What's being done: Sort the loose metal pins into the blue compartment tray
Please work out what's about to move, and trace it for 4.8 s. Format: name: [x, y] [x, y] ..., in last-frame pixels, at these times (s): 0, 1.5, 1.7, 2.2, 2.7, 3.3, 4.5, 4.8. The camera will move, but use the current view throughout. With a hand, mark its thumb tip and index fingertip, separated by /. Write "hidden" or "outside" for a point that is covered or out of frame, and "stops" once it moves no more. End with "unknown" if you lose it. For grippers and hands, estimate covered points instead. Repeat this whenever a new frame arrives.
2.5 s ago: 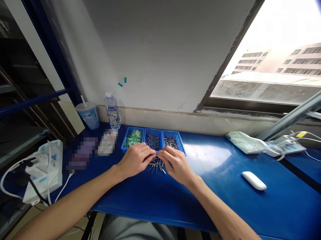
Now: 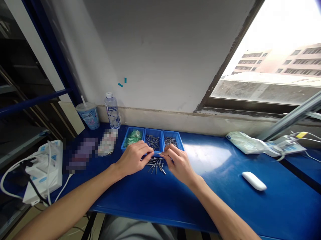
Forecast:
left hand: [153, 153]/[153, 155] [154, 156]/[155, 157] [155, 156]/[155, 158] [155, 158]/[156, 159] [155, 156]/[155, 156] [153, 152]/[153, 154] [153, 170]/[149, 170] [151, 169]/[149, 170]
right hand: [163, 152]/[163, 158] [160, 155]/[158, 160] [159, 155]/[158, 161] [158, 156]/[158, 162] [159, 155]/[157, 159] [169, 149]/[162, 151] [157, 161]/[156, 166] [157, 165]/[154, 168]

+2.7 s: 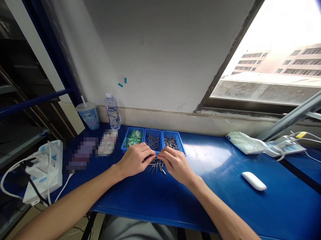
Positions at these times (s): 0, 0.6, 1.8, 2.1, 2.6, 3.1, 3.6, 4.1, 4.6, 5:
thin metal pin: [156, 155] [162, 151] hidden hidden hidden hidden hidden hidden hidden hidden
left hand: [155, 156]/[155, 156] [153, 152]/[153, 154] [153, 170]/[149, 170] [151, 169]/[149, 170] [147, 166]/[147, 169] [147, 167]/[147, 168] [148, 168]/[148, 168] [153, 165]/[152, 166] [155, 159]/[154, 160] [155, 158]/[154, 157]
right hand: [160, 155]/[157, 159] [169, 149]/[162, 151] [157, 161]/[156, 166] [157, 165]/[154, 168] [157, 163]/[156, 168] [156, 164]/[156, 169] [157, 163]/[158, 168] [158, 160]/[160, 167] [154, 161]/[155, 163] [158, 158]/[155, 161]

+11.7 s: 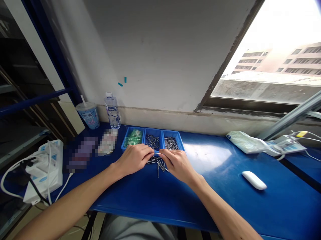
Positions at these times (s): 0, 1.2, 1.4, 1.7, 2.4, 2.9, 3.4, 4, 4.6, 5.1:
thin metal pin: hidden hidden hidden [156, 173] [156, 158] [155, 158] [156, 155] stops
left hand: [153, 153]/[153, 155] [155, 171]/[161, 166] [155, 172]/[157, 170] [155, 172]/[154, 172] [153, 159]/[153, 159] [153, 161]/[154, 162] [152, 155]/[153, 156] stops
right hand: [161, 153]/[159, 156] [179, 139]/[179, 136] [174, 142]/[173, 140] [171, 144]/[169, 144] [159, 158]/[157, 160] [158, 159]/[157, 161] [159, 155]/[157, 158] [159, 156]/[155, 157] [158, 157]/[156, 157] [160, 155]/[158, 158]

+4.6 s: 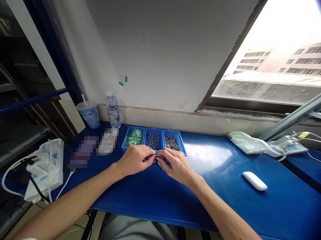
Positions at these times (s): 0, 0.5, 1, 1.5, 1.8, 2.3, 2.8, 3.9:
right hand: [158, 157]/[156, 157] [160, 155]/[158, 158] [160, 155]/[158, 158] [161, 154]/[158, 157] [161, 154]/[159, 155] [160, 155]/[157, 155] [161, 153]/[159, 156] [167, 149]/[162, 152]

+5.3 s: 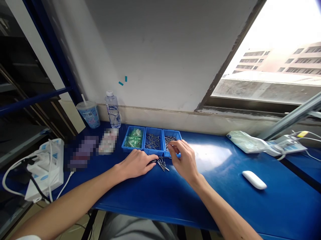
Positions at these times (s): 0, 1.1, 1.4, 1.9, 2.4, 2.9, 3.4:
left hand: [155, 163]/[158, 158] [155, 168]/[152, 167] [152, 156]/[152, 155] [154, 158]/[155, 157] stops
right hand: [170, 144]/[168, 148] [159, 158]/[164, 166] [160, 157]/[158, 158] [159, 155]/[160, 162] [157, 156]/[154, 154] [157, 155]/[155, 155] [158, 154]/[158, 159]

